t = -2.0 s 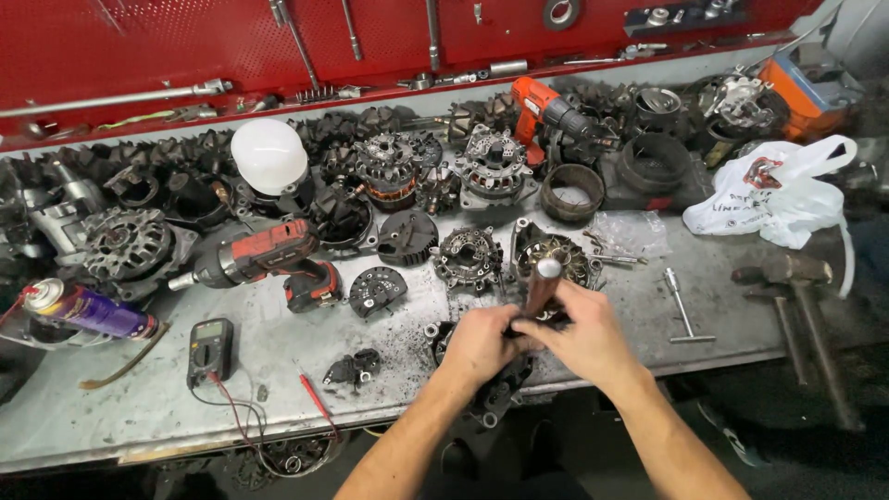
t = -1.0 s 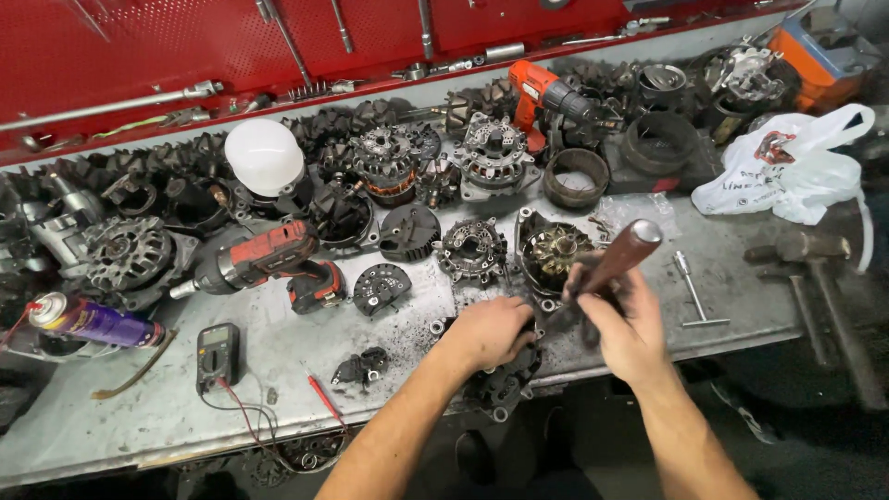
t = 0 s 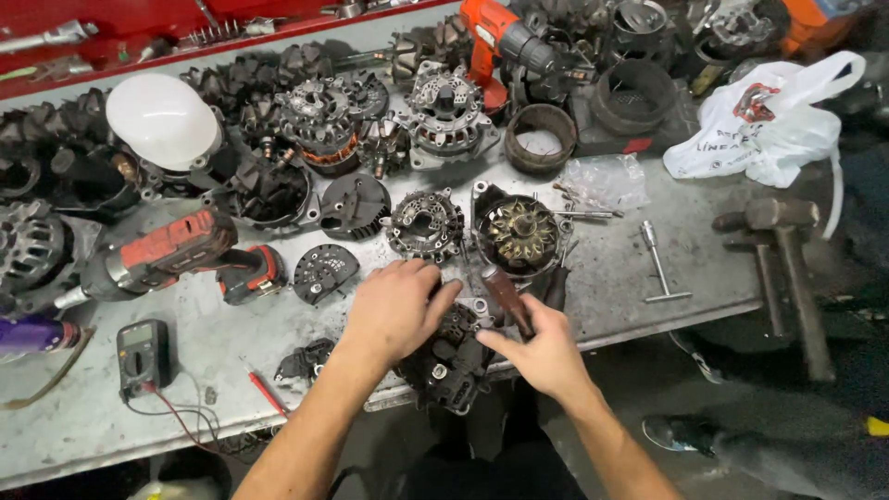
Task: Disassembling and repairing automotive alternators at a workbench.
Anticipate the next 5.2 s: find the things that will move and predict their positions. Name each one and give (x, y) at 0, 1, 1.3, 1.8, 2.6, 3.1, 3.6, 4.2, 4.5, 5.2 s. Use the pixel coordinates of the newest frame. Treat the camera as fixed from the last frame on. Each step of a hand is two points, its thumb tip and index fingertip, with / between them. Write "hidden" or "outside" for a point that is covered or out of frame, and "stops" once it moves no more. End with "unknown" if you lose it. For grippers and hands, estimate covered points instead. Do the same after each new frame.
screwdriver with reddish-brown handle: (520, 312) (469, 308) (544, 278) (608, 266) (522, 330) (397, 310) (278, 283) (242, 320) (220, 301) (260, 276)
alternator with dark exposed rectifier: (447, 358) (435, 354) (438, 346) (441, 350) (444, 352) (323, 358) (297, 345) stops
small black voltage regulator: (306, 362) (306, 362) (306, 362) (303, 358) (243, 328) stops
left hand: (455, 291)/(431, 294) (367, 337)/(369, 329) (365, 334)/(369, 329) (332, 367)/(303, 352) (380, 335)/(378, 329) (259, 342)/(267, 341) (350, 360)/(272, 308) (344, 350)/(268, 307) (360, 354)/(275, 301) (350, 382)/(280, 303)
right hand: (488, 337)/(504, 319) (470, 326)/(481, 315) (517, 294)/(529, 283) (580, 268)/(594, 273) (502, 324)/(501, 338) (368, 310)/(384, 332) (263, 243)/(267, 198) (253, 267)/(281, 302) (227, 272)/(219, 290) (263, 220)/(302, 255)

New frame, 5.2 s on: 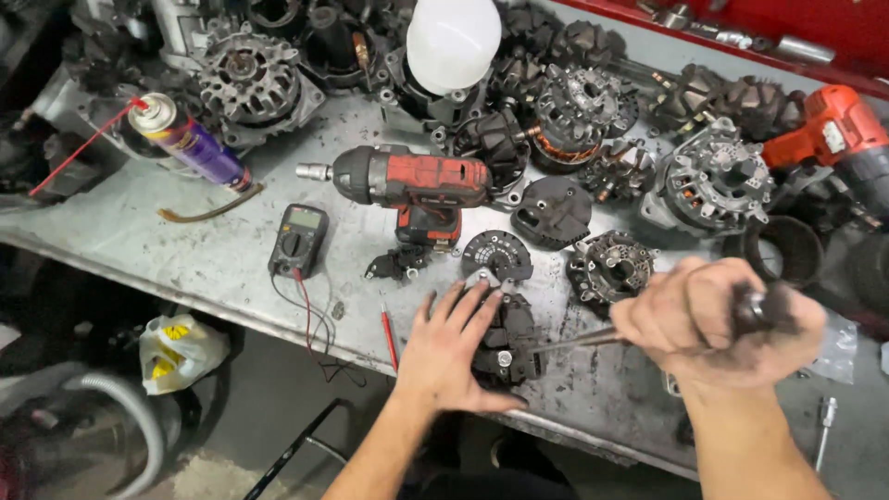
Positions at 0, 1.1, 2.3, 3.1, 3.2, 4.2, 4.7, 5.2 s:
screwdriver with reddish-brown handle: (646, 329) (590, 277) (607, 243) (566, 301) (559, 312) (549, 324) (570, 299) (603, 295)
alternator with dark exposed rectifier: (496, 337) (482, 324) (479, 320) (497, 341) stops
cross-peen hammer with dark handle: outside outside outside outside outside outside outside (875, 377)
left hand: (520, 406)/(498, 288) (536, 369)/(506, 286) (554, 347)/(496, 284) (553, 360)/(545, 276) (552, 357)/(551, 282) (583, 354)/(594, 323) (639, 314)/(599, 325) (649, 311)/(614, 324)
right hand: (764, 304)/(721, 341) (609, 271)/(584, 260) (619, 228)/(604, 276) (614, 299)/(569, 235) (617, 308)/(573, 231) (838, 458)/(854, 472) unknown

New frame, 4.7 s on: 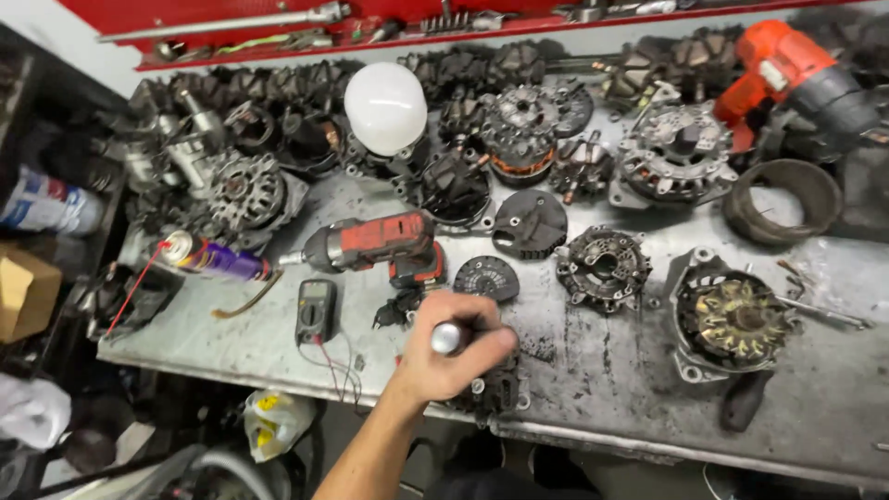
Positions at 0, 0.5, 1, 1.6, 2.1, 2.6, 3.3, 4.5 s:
screwdriver with reddish-brown handle: (450, 340) (497, 326) (498, 305) (489, 316) (487, 326) (468, 325) (453, 328) (426, 332)
cross-peen hammer with dark handle: outside (868, 342) (559, 357) (637, 253) (535, 334) (603, 381) (621, 383) (621, 383)
left hand: (511, 340)/(485, 356) (538, 330)/(512, 350) (531, 315)/(518, 333) (519, 323)/(493, 345) (516, 334)/(495, 352) (498, 333)/(478, 349) (498, 427)/(445, 328) (496, 425)/(474, 345)

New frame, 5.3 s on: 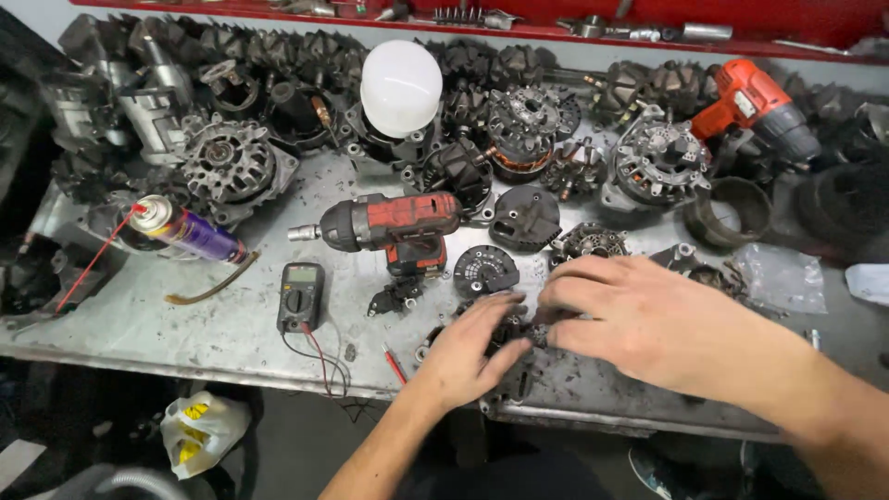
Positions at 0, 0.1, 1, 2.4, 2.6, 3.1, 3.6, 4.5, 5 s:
screwdriver with reddish-brown handle: (549, 319) (551, 322) (572, 328) (554, 382) (546, 379) (534, 354) (550, 357) (553, 339) (575, 347)
left hand: (523, 347)/(519, 305) (535, 342)/(550, 306) (560, 358)/(545, 359) (533, 398)/(536, 366) (539, 395)/(535, 367) (539, 388)/(516, 367) (530, 397)/(533, 363) (539, 391)/(527, 376) (511, 402)/(499, 385)
right hand: (586, 352)/(561, 338) (588, 346)/(560, 350) (593, 378)/(557, 351) (615, 429)/(553, 410) (585, 401)/(577, 386) (547, 396)/(524, 310) (564, 399)/(524, 356) (530, 396)/(550, 385) (537, 386)/(538, 349)

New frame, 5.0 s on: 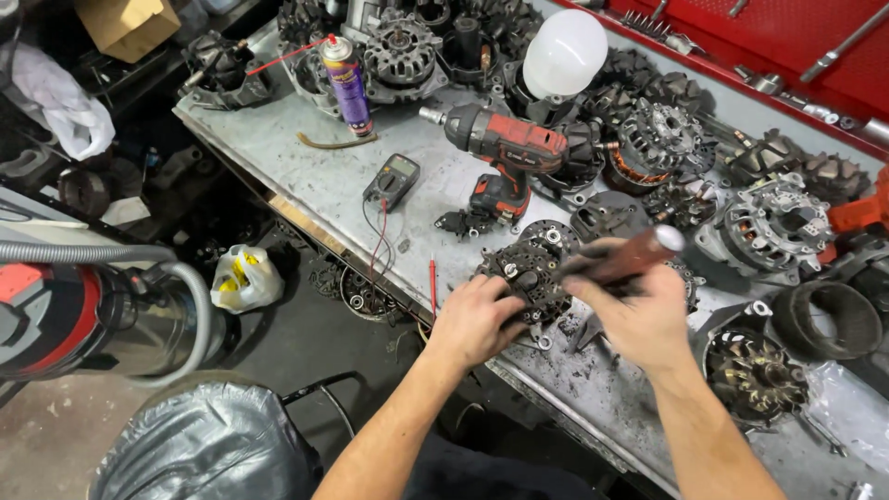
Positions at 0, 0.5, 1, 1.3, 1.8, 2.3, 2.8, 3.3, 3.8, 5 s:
screwdriver with reddish-brown handle: (611, 265) (724, 309) (659, 375) (651, 384) (691, 383) (723, 300) (640, 274) (596, 297) (656, 267) (624, 248)
cross-peen hammer with dark handle: (590, 333) (590, 333) (590, 333) (590, 333) (590, 333) (590, 333) (590, 333) (590, 333) (590, 333) (620, 337)
left hand: (518, 329)/(516, 308) (514, 317)/(510, 319) (521, 293)/(523, 274) (576, 266)/(588, 246) (501, 277)/(489, 271) (541, 331)/(528, 265) (549, 325)/(525, 266) (555, 316)/(523, 263) (552, 317)/(524, 262) (667, 275)/(653, 276)
right hand: (560, 284)/(577, 256) (683, 321)/(712, 289) (635, 373)/(633, 364) (632, 384)/(629, 363) (686, 379)/(672, 368) (845, 298)/(701, 307) (708, 257)/(631, 287) (629, 317)/(578, 324) (725, 256)/(651, 288) (622, 350)/(646, 347)

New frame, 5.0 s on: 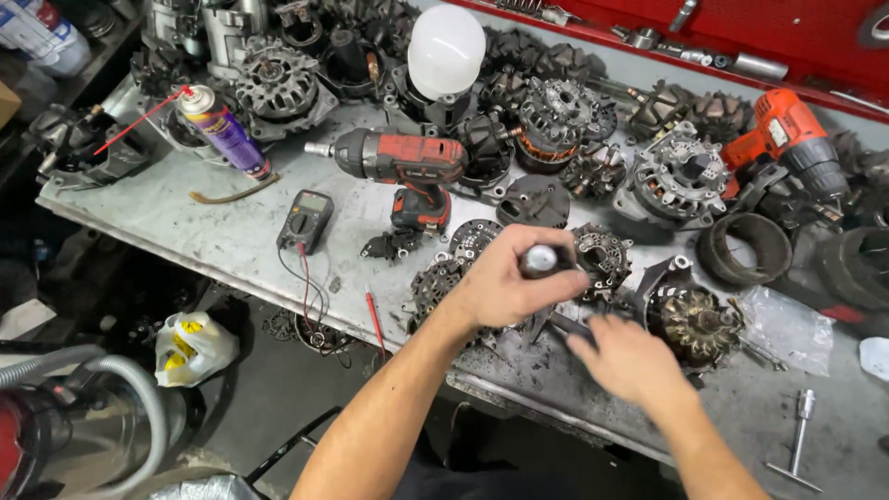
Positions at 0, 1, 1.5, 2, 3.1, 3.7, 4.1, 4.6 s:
screwdriver with reddish-brown handle: (533, 265) (483, 281) (461, 294) (496, 304) (504, 298) (503, 295) (503, 296) (495, 289)
cross-peen hammer with dark handle: (569, 328) (575, 329) (626, 261) (621, 295) (712, 238) (631, 253) (754, 159) (586, 273)
left hand: (579, 285)/(567, 288) (522, 286)/(511, 304) (511, 298)/(504, 307) (541, 306)/(538, 309) (538, 284)/(516, 319) (535, 280)/(516, 315) (534, 278)/(514, 315) (531, 277)/(530, 286)
right hand: (574, 341)/(597, 329) (585, 357)/(593, 359) (651, 303)/(621, 302) (689, 341)/(697, 368) (707, 318)/(720, 330) (683, 325)/(697, 342) (728, 271)/(737, 260) (638, 327)/(677, 366)

